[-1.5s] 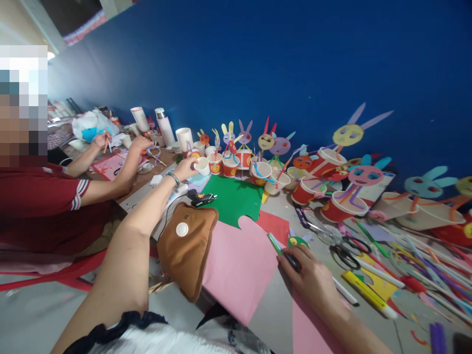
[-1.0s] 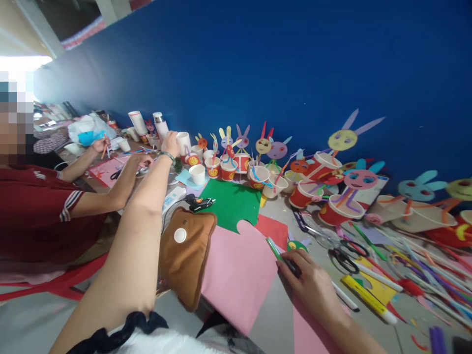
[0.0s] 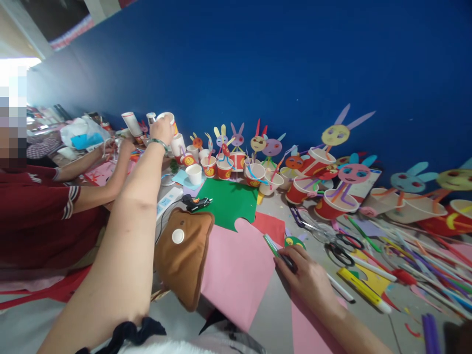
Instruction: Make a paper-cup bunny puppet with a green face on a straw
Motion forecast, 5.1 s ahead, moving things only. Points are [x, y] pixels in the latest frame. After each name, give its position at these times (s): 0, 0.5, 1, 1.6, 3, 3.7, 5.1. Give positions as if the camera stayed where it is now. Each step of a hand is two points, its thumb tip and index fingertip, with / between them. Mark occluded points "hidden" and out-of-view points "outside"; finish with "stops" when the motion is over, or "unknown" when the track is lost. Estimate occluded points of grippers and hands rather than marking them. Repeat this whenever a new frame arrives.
red paper cup with yellow emblem: [167, 124] [219, 135] [326, 242] [285, 210] [275, 199] [288, 210] [325, 280]
purple utility knife: [296, 216] [296, 216] [296, 216] [296, 216] hidden [331, 238] hidden
left hand: [171, 126]/[171, 124] [204, 120]/[201, 127] [327, 237]/[306, 210] [296, 204]/[290, 204] [280, 187]/[282, 188] [287, 191]/[292, 198] [332, 286]/[333, 277]
right hand: [279, 255]/[278, 255] [277, 255]/[278, 250] [308, 243]/[309, 235] [365, 251]/[363, 248] [289, 210]/[291, 211] [331, 233]/[333, 236] unknown

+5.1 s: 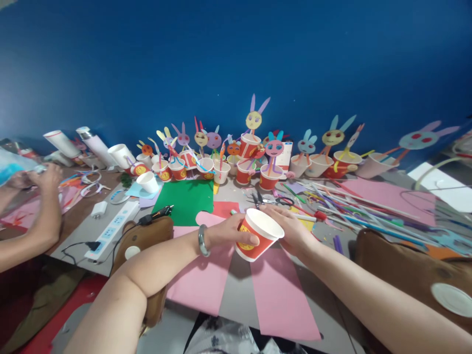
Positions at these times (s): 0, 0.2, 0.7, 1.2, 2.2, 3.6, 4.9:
red paper cup with yellow emblem: [257, 236] [251, 220] [233, 196] [239, 201] hidden [250, 210] [248, 215]
purple utility knife: hidden [279, 200] [269, 211] [267, 218] [263, 229] [268, 226] [266, 226]
left hand: [260, 239]/[268, 232] [254, 217]/[264, 213] [228, 183]/[239, 193] [239, 192]/[245, 197] unknown

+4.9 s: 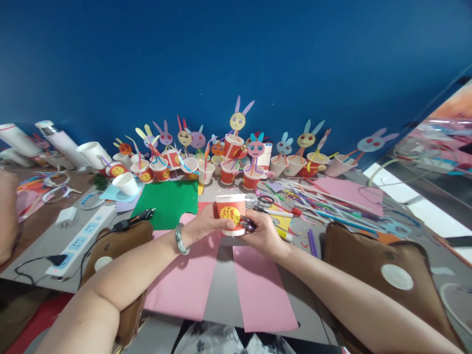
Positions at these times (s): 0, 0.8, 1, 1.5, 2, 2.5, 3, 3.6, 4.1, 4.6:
red paper cup with yellow emblem: [232, 214] [231, 212] [231, 213] [231, 214] [230, 211] [212, 190] [211, 190] [217, 197] stops
purple utility knife: [249, 224] [246, 222] [246, 221] [246, 221] [247, 219] [256, 211] [257, 209] [245, 214] [243, 218] [252, 209]
left hand: [239, 224]/[241, 211] [239, 215]/[239, 214] [239, 217]/[238, 213] [239, 217]/[240, 214] [237, 215]/[237, 207] [217, 189]/[220, 195] [215, 187]/[218, 195] [219, 191]/[226, 203] stops
right hand: [229, 228]/[235, 225] [228, 230]/[233, 224] [233, 228]/[238, 227] [234, 228]/[239, 228] [234, 227]/[240, 226] [240, 208]/[256, 219] [242, 207]/[255, 216] [250, 221]/[249, 221] [245, 225]/[243, 227] [243, 213]/[247, 217]

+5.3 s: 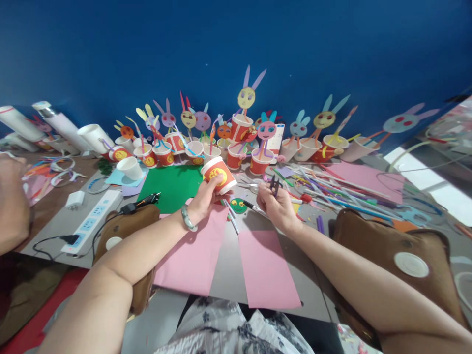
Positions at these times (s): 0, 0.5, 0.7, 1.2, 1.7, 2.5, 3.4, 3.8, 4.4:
red paper cup with yellow emblem: [218, 176] [219, 174] [218, 173] [218, 174] [210, 182] [210, 187] stops
purple utility knife: [274, 186] [257, 190] [261, 190] [241, 207] [233, 239] [246, 243] stops
white marker with black cap: [257, 209] [257, 209] [257, 209] [257, 209] [257, 209] [246, 211] [270, 187] [273, 177] [239, 204]
left hand: [225, 174]/[228, 181] [225, 173]/[226, 173] [222, 171]/[225, 173] [225, 173]/[221, 172] [213, 187]/[210, 168] [244, 213]/[245, 201] [249, 211]/[237, 223] [247, 225]/[241, 224] [239, 228]/[233, 225]
right hand: [259, 181]/[266, 204] [253, 184]/[257, 200] [261, 179]/[258, 195] [239, 205]/[247, 215] [235, 242]/[240, 243] [258, 215]/[257, 213] [283, 177]/[286, 194] [276, 178]/[271, 177] [242, 215]/[233, 209]

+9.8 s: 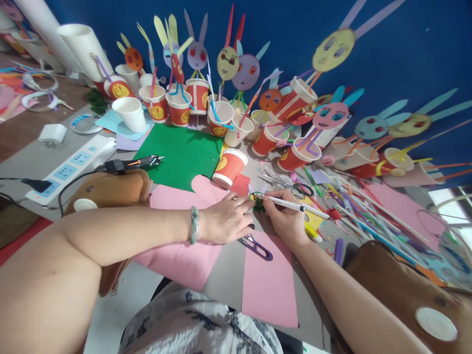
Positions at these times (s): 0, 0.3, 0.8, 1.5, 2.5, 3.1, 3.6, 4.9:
white marker with black cap: [286, 204] [291, 204] [289, 203] [290, 203] [301, 202] [296, 200] stops
right hand: [264, 195]/[266, 198] [269, 195]/[270, 199] [267, 194]/[268, 198] [267, 196]/[269, 200] [280, 193]/[282, 197] [275, 194]/[279, 197] stops

